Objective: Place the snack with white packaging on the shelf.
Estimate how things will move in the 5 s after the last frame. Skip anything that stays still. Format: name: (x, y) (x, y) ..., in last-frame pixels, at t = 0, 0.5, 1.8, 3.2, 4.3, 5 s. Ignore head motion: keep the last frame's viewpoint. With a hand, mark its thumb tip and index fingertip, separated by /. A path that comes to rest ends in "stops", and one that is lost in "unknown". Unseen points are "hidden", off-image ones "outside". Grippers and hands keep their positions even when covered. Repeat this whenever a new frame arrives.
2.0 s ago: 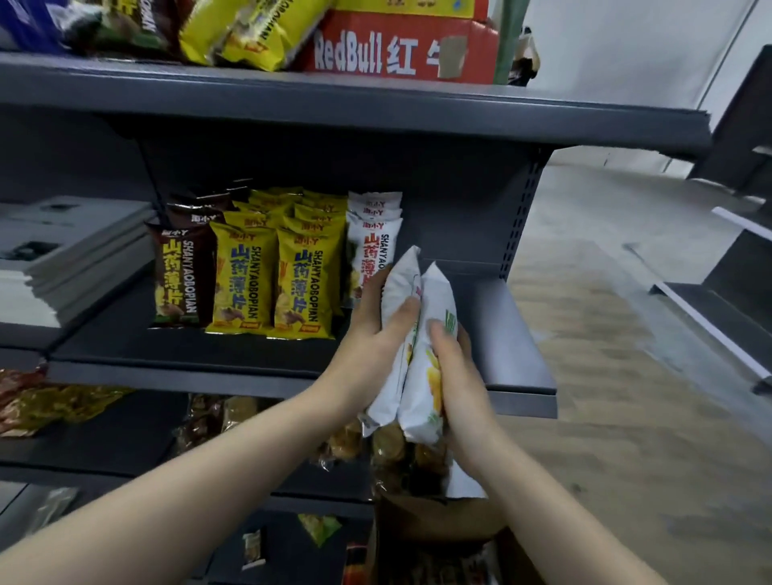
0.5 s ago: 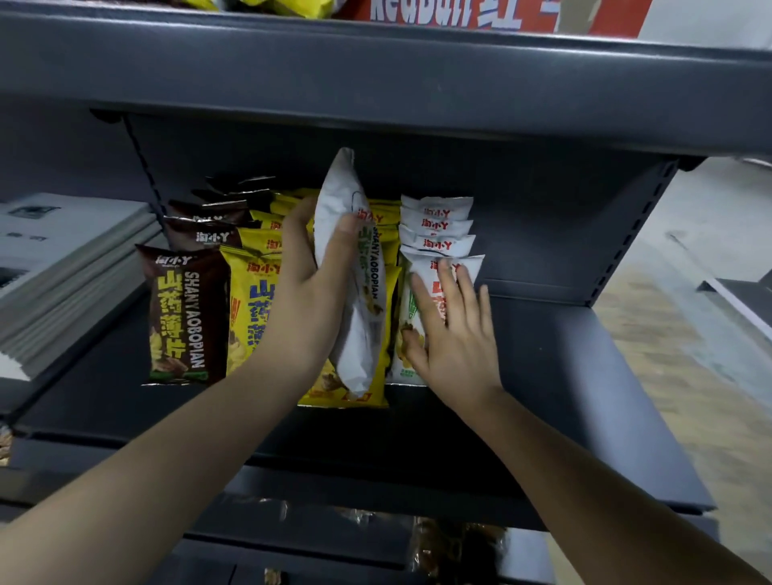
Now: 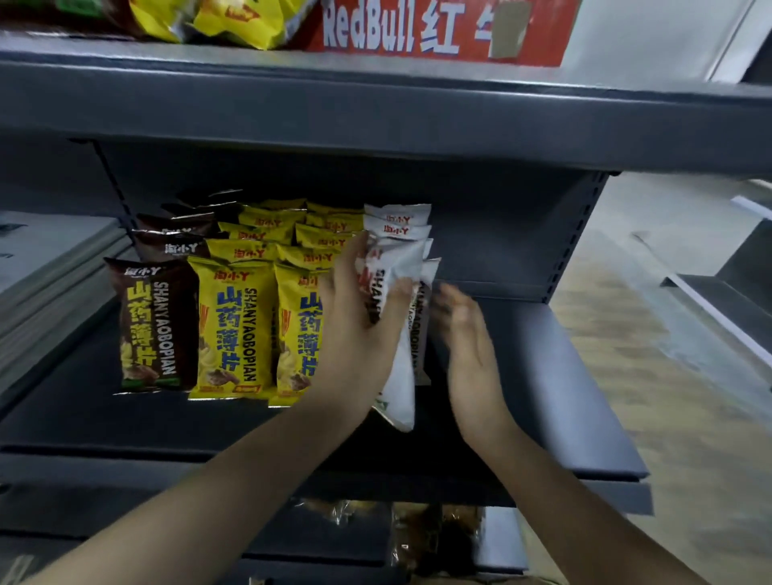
left hand: (412, 278)/(369, 229) (432, 355)/(373, 297) (342, 364)/(297, 306) (357, 380)/(351, 323) outside outside
right hand: (451, 303)/(430, 281) (407, 299)/(403, 289) (358, 363)/(409, 285) (380, 362)/(379, 311) outside outside

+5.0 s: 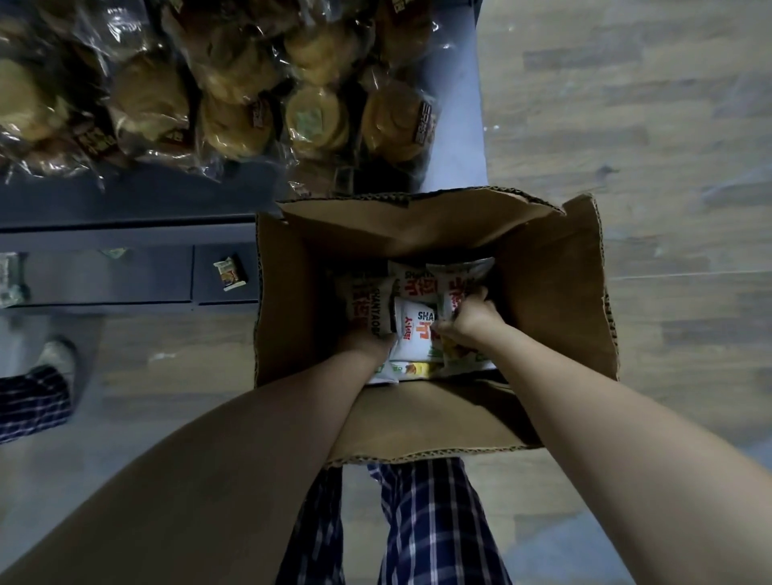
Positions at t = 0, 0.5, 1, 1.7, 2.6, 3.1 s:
white snack bag: (461, 308) (473, 326) (471, 324) hidden hidden hidden
white snack bag: (370, 320) (384, 331) (406, 319) hidden hidden hidden
left hand: (395, 331)/(364, 324) (395, 348)/(386, 339) (422, 267)/(454, 300) unknown
right hand: (431, 320)/(481, 288) (459, 324)/(462, 320) (432, 282)/(435, 266) unknown

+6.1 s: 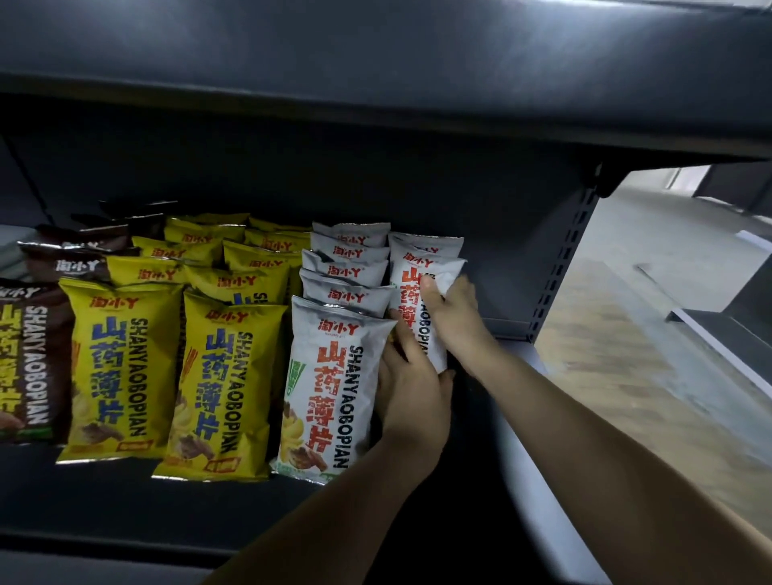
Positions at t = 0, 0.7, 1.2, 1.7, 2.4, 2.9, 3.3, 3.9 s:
left hand: (447, 365)/(386, 310) (462, 403)/(392, 344) (454, 402)/(393, 350) (459, 391)/(387, 343) (495, 546)/(522, 503) outside outside outside
right hand: (419, 268)/(433, 276) (438, 257)/(443, 259) (434, 271)/(481, 239) (410, 311)/(421, 257) (537, 503)/(517, 476) outside outside outside

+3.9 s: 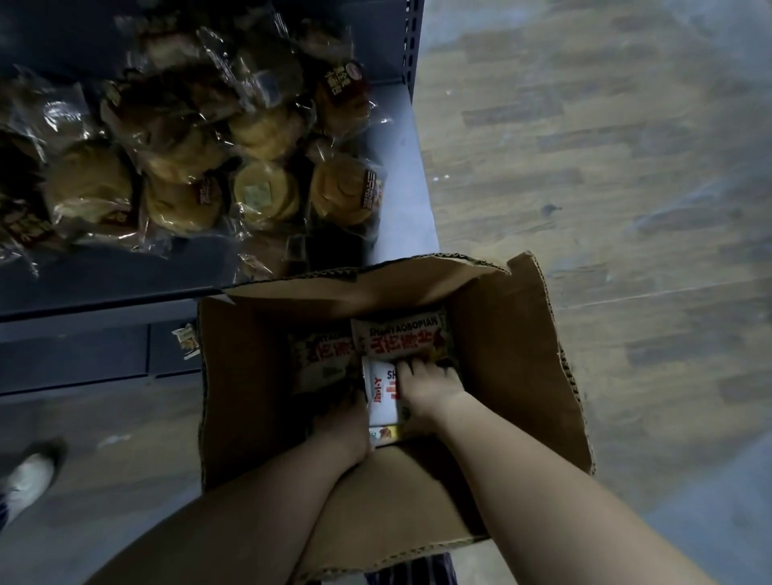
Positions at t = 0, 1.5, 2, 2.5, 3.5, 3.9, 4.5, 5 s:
white snack bag: (398, 391) (552, 479) hidden hidden hidden hidden hidden hidden
white snack bag: (376, 434) (359, 388) hidden hidden hidden hidden hidden hidden
left hand: (376, 449)/(357, 383) (354, 493)/(362, 293) unknown
right hand: (404, 409)/(401, 362) (536, 293)/(431, 321) unknown

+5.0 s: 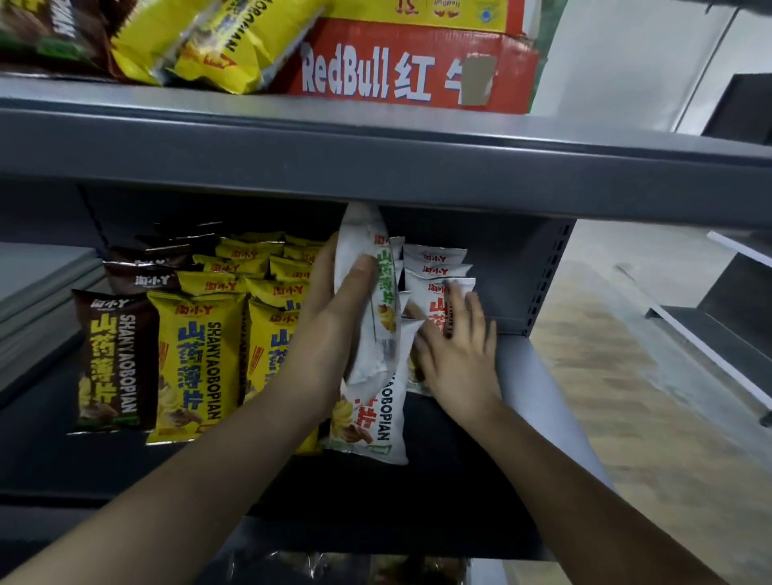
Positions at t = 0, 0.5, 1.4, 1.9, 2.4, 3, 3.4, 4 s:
white snack bag: (437, 326) (435, 287) stops
white snack bag: (368, 296) (485, 339) (435, 351) (439, 359) (434, 360) (435, 352) (428, 357) (423, 340)
left hand: (374, 257)/(372, 226) (512, 381)/(473, 298) (403, 384)/(382, 324) (400, 383)/(383, 323) (403, 376)/(377, 320) (403, 370)/(377, 318) (403, 385)/(370, 331) outside
right hand: (424, 339)/(415, 318) (488, 335)/(473, 308) (449, 308)/(471, 301) (428, 354)/(475, 304) (425, 353)/(455, 300) (411, 354)/(419, 317) (451, 358)/(448, 337) outside

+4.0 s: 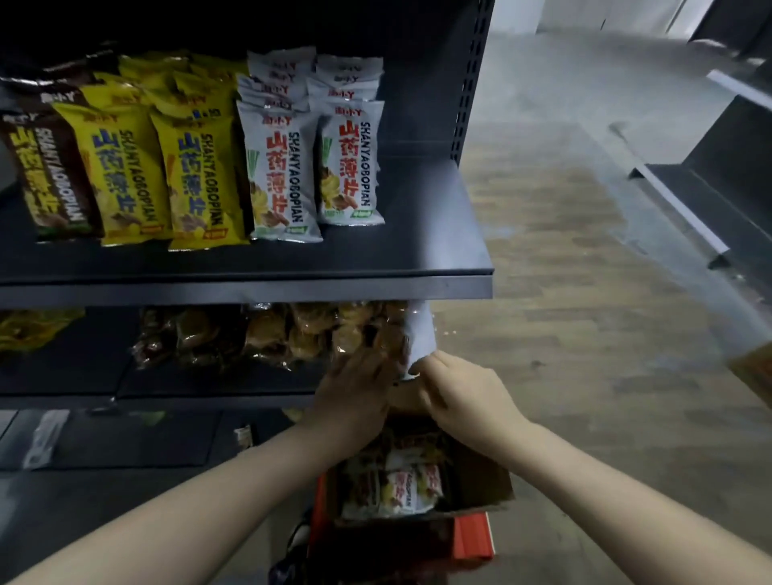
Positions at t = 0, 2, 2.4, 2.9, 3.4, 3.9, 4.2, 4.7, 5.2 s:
white snack bag: hidden (374, 462) (393, 456) (389, 437) (381, 402) (361, 213) (340, 131) (343, 168) (352, 173)
white snack bag: hidden (419, 454) (433, 445) (430, 422) (425, 385) (404, 207) (391, 168) (389, 162) (397, 171)
left hand: (380, 402)/(395, 371) (357, 450)/(356, 455) (376, 409)/(389, 409) unknown
right hand: (419, 383)/(419, 381) (412, 451)/(411, 436) (425, 420)/(413, 431) unknown

